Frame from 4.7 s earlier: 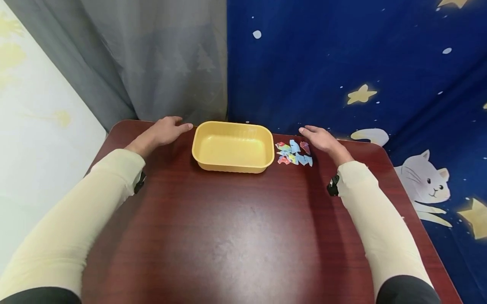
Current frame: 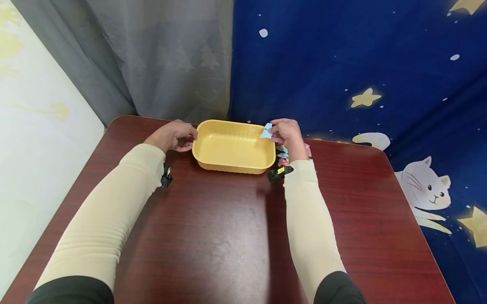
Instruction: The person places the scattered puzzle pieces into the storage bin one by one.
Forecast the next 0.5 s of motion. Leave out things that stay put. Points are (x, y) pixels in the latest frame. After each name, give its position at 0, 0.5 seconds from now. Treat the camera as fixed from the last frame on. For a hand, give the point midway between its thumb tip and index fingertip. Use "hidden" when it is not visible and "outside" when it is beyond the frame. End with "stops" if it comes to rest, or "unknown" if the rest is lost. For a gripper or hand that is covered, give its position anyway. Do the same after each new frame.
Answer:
light blue puzzle piece: (267, 132) (253, 132)
right hand: (265, 126) (251, 126)

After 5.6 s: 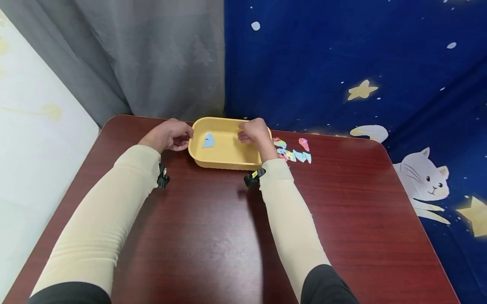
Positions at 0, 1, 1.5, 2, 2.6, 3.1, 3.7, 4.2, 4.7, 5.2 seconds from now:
right hand: (236, 127) (267, 122) (277, 128) (278, 135) (277, 142) (275, 140) (280, 136) stops

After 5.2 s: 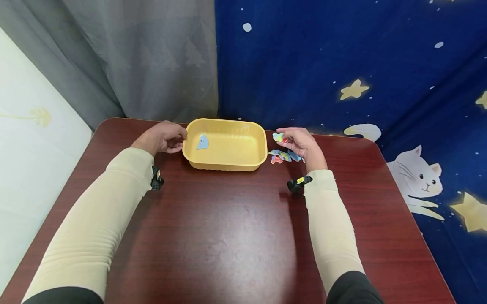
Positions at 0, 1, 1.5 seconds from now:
green and red puzzle piece: (280, 139) (257, 128) (245, 127)
right hand: (276, 133) (255, 126) (244, 125)

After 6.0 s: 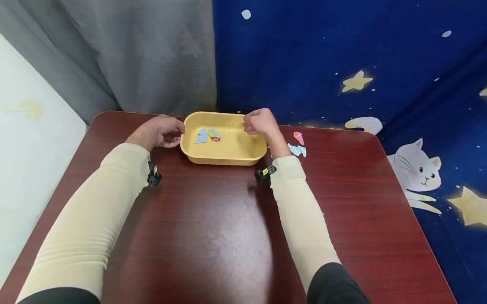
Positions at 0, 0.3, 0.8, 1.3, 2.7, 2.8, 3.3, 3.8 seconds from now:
blue and yellow puzzle piece cluster: (280, 149) (280, 149) (280, 149) (280, 149) (281, 147) (281, 146) (282, 146) (281, 135)
right hand: (240, 119) (252, 116) (268, 119) (274, 134) (282, 151) (282, 152) (284, 148) (284, 136)

